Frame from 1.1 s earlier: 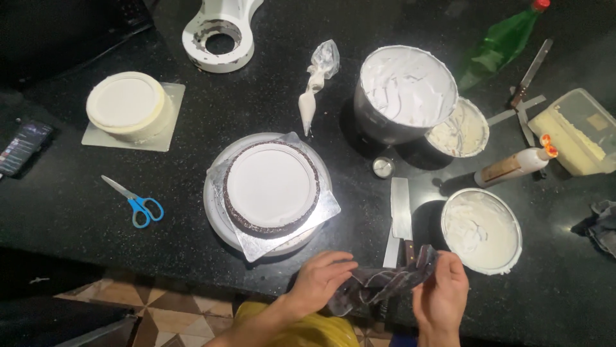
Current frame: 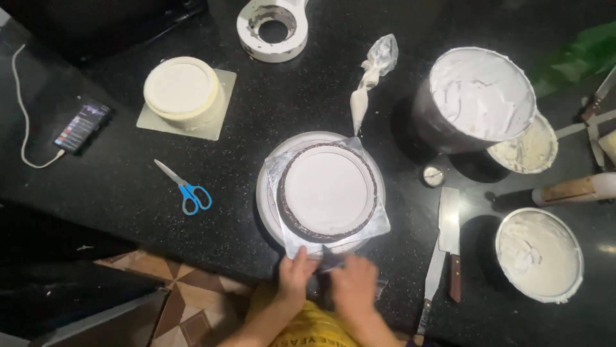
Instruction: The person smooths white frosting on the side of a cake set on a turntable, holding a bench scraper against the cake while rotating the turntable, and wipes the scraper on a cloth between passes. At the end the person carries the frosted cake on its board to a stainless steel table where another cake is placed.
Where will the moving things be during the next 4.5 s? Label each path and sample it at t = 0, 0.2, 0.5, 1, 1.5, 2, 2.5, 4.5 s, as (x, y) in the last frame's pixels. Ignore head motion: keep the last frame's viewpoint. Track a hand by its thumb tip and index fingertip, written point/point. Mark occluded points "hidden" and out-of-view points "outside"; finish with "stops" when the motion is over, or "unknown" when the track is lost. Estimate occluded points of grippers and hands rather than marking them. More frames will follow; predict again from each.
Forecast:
dark grey cloth: (337, 270) (370, 280) (375, 260) (380, 263) (360, 269) (377, 248) (375, 249) (407, 240)
left hand: (297, 247)/(309, 242) (289, 241)/(299, 237) (268, 225)/(279, 228) (295, 247)/(298, 235) (303, 247)/(310, 249) (277, 227)/(284, 225) (304, 245)/(308, 241) (283, 256)/(269, 230)
right hand: (337, 275)/(340, 274) (387, 263)/(391, 259) (378, 265)/(378, 261) (392, 246)/(392, 245) (342, 272)/(342, 269) (378, 250)/(379, 249) (381, 250)/(380, 248) (369, 250)/(364, 245)

